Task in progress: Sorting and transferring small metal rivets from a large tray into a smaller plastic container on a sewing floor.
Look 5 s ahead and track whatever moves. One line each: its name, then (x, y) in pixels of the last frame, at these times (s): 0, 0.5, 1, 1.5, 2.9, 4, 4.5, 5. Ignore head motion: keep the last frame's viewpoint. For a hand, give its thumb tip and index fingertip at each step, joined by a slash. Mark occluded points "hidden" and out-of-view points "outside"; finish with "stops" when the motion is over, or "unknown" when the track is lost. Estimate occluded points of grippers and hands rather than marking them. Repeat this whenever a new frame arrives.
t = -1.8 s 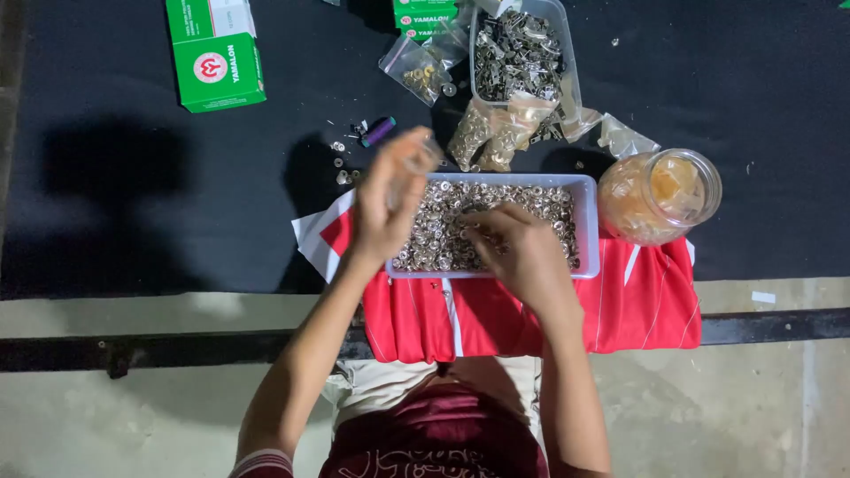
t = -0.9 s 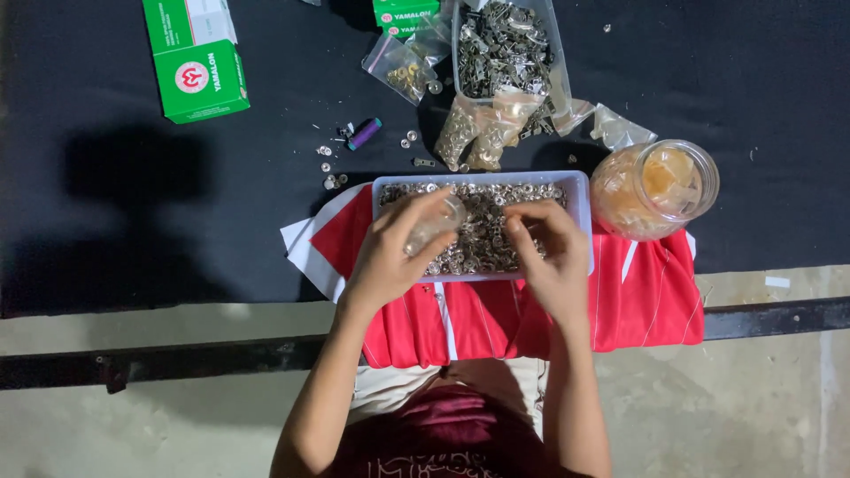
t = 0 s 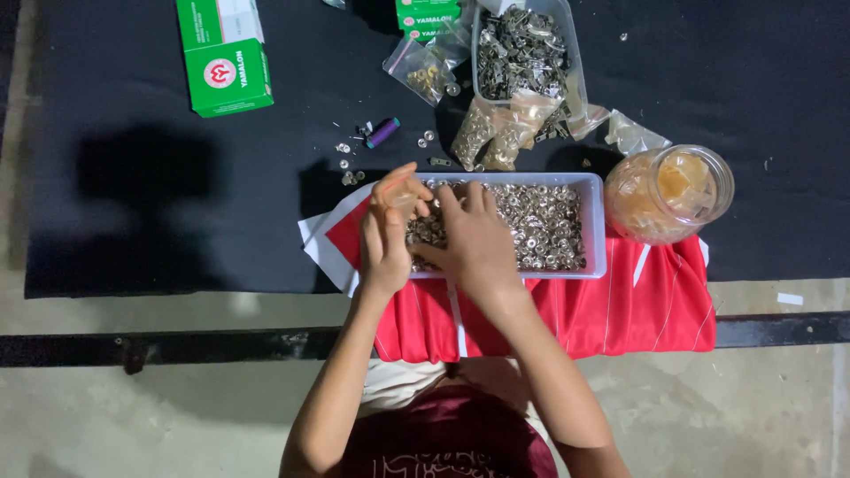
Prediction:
small clear zip bag: (402, 203) (433, 196) (423, 190) (439, 215) (450, 225) (452, 233) (416, 206) (451, 227)
left hand: (390, 207)/(412, 166) (440, 205)/(449, 176) (416, 194)/(430, 164) (463, 220)/(460, 181) (465, 230)/(470, 215) (475, 241)/(474, 219) (440, 211)/(439, 205) (451, 238)/(456, 223)
right hand: (419, 255)/(440, 202) (516, 232)/(509, 210) (438, 260)/(434, 246) (481, 225)/(479, 199) (473, 233)/(469, 220) (480, 228)/(479, 224) (484, 228)/(483, 213) (500, 219)/(501, 209)

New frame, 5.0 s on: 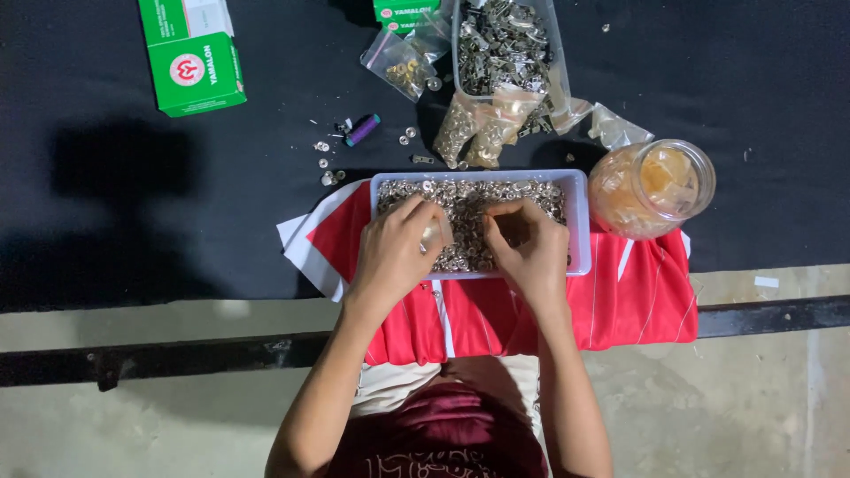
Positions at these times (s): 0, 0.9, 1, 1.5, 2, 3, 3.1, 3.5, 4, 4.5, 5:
small clear zip bag: (434, 231) (425, 241) (424, 239) (414, 228) (400, 222) (415, 230) (417, 230) (413, 233) (421, 241) (416, 246) (412, 227)
left hand: (436, 242)/(440, 227) (445, 239)/(449, 228) (444, 236)/(446, 227) (433, 222)/(439, 206) (420, 205)/(425, 197) (436, 222)/(438, 212) (436, 221)/(440, 212) (435, 227)/(439, 208) (459, 240)/(446, 231) (437, 241)/(430, 245) (444, 237)/(421, 210)
right hand: (485, 221)/(485, 212) (476, 223)/(471, 208) (482, 214)/(480, 197) (472, 200)/(473, 198) (430, 250)/(425, 234) (456, 220)/(456, 204) (455, 219)/(461, 187) (443, 230)/(441, 214) (475, 206)/(474, 202) (426, 261)/(421, 245) (474, 234)/(464, 226)

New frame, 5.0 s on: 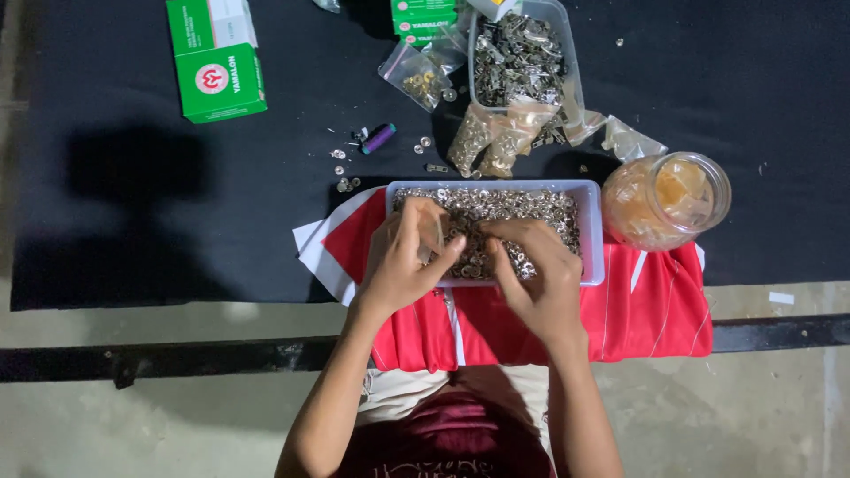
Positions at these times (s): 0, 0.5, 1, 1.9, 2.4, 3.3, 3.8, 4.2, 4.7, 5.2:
small clear zip bag: (428, 234) (411, 233) (412, 169) (441, 213) (438, 216) (397, 184) (399, 192) (416, 187) (420, 188) (441, 198)
left hand: (459, 244)/(438, 217) (447, 239)/(420, 197) (428, 166)/(440, 142) (474, 240)/(467, 191) (472, 237)/(469, 192) (365, 171)/(413, 144) (376, 182)/(419, 145) (410, 185)/(435, 149) (414, 188)/(435, 150) (450, 207)/(463, 179)
right hand: (490, 241)/(481, 233) (457, 261)/(455, 248) (446, 259)/(434, 245) (485, 212)/(489, 205) (466, 226)/(448, 204) (422, 266)/(417, 255) (488, 243)/(480, 233) (463, 254)/(459, 239) (438, 277)/(460, 239) (460, 239)/(464, 220)

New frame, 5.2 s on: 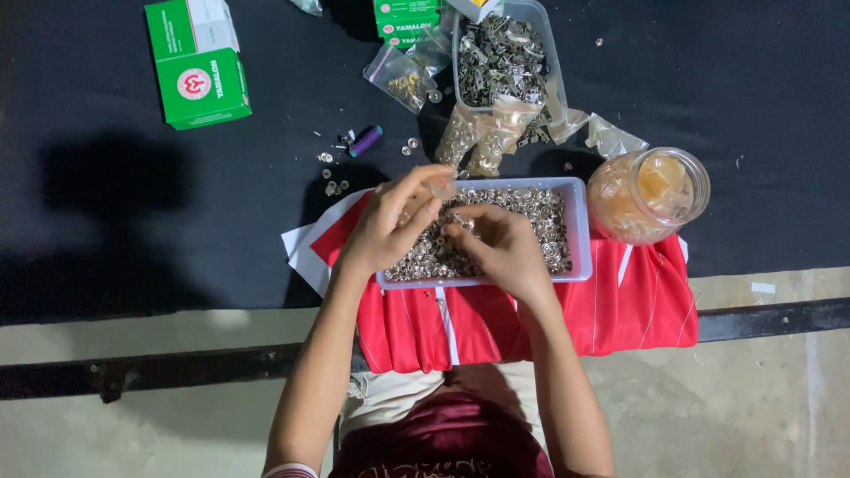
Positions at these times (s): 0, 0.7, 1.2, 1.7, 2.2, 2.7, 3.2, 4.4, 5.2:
small clear zip bag: (429, 195) (427, 199) (424, 194) (424, 192) (431, 217) (425, 211) (444, 226) (428, 199) (432, 198)
left hand: (438, 205)/(451, 176) (440, 207)/(454, 180) (435, 191)/(453, 168) (437, 193)/(454, 171) (458, 230)/(471, 206) (434, 212)/(464, 193) (461, 246)/(477, 192) (441, 204)/(453, 169) (447, 204)/(458, 174)
right hand: (450, 236)/(453, 217) (465, 231)/(455, 202) (460, 245)/(445, 232) (448, 246)/(449, 239) (464, 240)/(467, 219) (474, 238)/(482, 216) (473, 232)/(486, 220) (469, 238)/(465, 225) (466, 255)/(459, 246)

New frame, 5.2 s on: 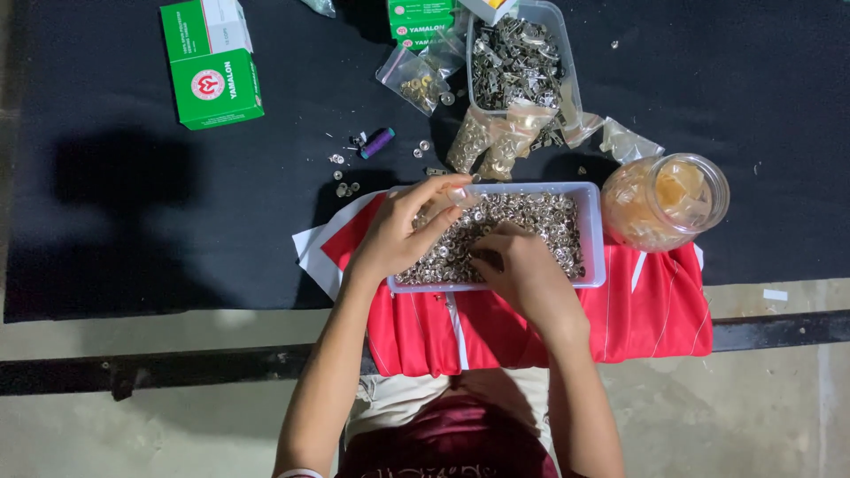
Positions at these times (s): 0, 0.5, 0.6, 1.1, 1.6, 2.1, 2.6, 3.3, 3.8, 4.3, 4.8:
small clear zip bag: (445, 204) (446, 213) (447, 214) (456, 231) (452, 216) (442, 203) (398, 192) (399, 194) (389, 189) (436, 211) (430, 212)
left hand: (460, 211)/(471, 181) (475, 228)/(476, 183) (477, 235)/(476, 185) (479, 263)/(486, 208) (476, 235)/(478, 192) (455, 201)/(465, 178) (362, 175)/(417, 153) (368, 176)/(419, 157) (352, 172)/(409, 153) (465, 230)/(462, 178) (463, 229)/(463, 183)
right hand: (477, 262)/(470, 252) (475, 240)/(474, 230) (477, 243)/(481, 223) (492, 233)/(495, 224) (511, 225)/(503, 212) (482, 240)/(497, 219) (431, 254)/(424, 229) (493, 255)/(494, 240) (428, 229)/(420, 220) (474, 231)/(472, 209) (458, 231)/(461, 215)

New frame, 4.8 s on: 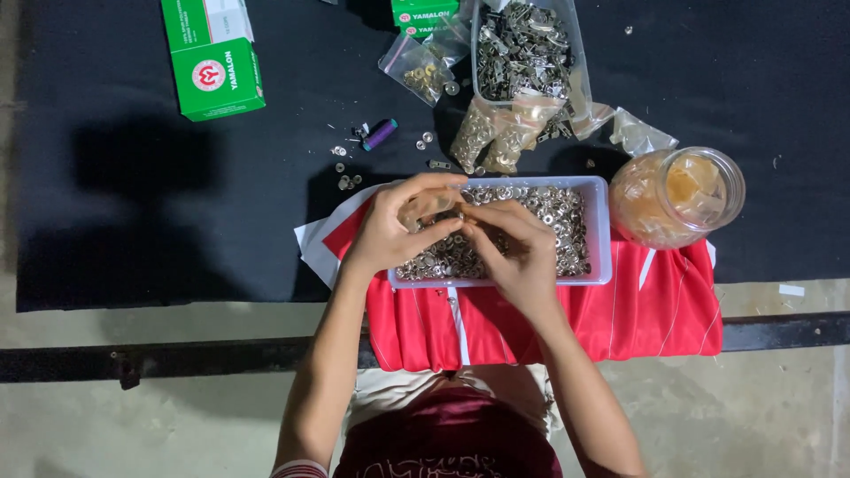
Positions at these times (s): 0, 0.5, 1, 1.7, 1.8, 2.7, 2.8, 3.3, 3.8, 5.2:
small clear zip bag: (429, 207) (426, 209) (424, 211) (441, 224) (439, 213) (409, 198) (414, 202) (438, 220) (388, 183) (426, 202)
left hand: (463, 224)/(463, 177) (464, 223)/(459, 194) (455, 216)/(460, 192) (467, 240)/(476, 207) (476, 224)/(474, 190) (423, 195)/(435, 158) (446, 207)/(442, 167) (467, 242)/(468, 199) (366, 169)/(407, 150) (438, 204)/(452, 174)
right hand: (458, 227)/(461, 210) (463, 223)/(464, 208) (461, 226)/(461, 213) (466, 228)/(461, 219) (478, 224)/(469, 202) (446, 239)/(445, 226) (445, 231)/(446, 223) (469, 220)/(467, 205) (421, 253)/(419, 231) (494, 214)/(481, 180)

